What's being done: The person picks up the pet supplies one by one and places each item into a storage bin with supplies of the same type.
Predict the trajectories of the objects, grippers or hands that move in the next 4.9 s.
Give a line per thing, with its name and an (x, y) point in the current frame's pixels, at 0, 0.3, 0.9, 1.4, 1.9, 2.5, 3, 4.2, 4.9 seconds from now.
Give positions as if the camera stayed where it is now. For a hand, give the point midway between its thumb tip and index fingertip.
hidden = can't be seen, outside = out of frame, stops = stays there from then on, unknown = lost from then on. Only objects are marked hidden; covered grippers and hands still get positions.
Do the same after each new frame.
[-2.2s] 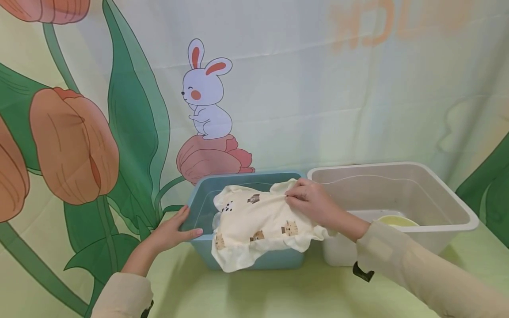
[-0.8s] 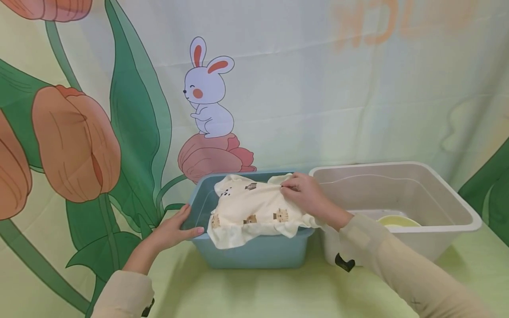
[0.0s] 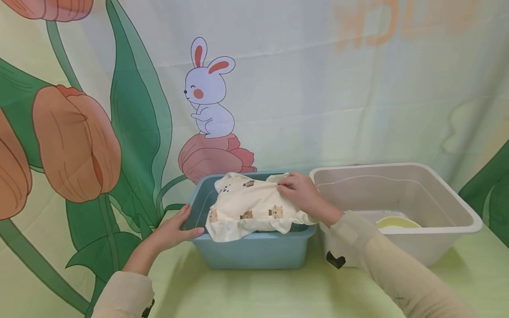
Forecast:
cream ruffled pet pillow with bear print: (254, 203) (253, 201) (253, 200) (253, 201) (253, 202) (253, 205) (253, 209) (255, 217) (256, 219)
right hand: (268, 183) (267, 182) (265, 181) (264, 182) (263, 183) (260, 186) (259, 189) (258, 198) (258, 202)

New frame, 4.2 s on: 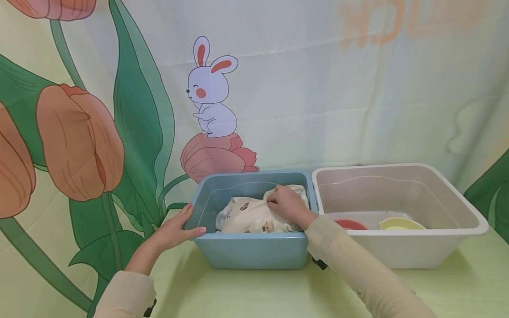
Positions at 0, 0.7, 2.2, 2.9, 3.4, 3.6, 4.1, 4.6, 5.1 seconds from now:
right hand: (260, 198) (260, 202) (262, 208) (262, 210) (261, 209) (261, 208) (264, 199) (272, 191) (279, 190)

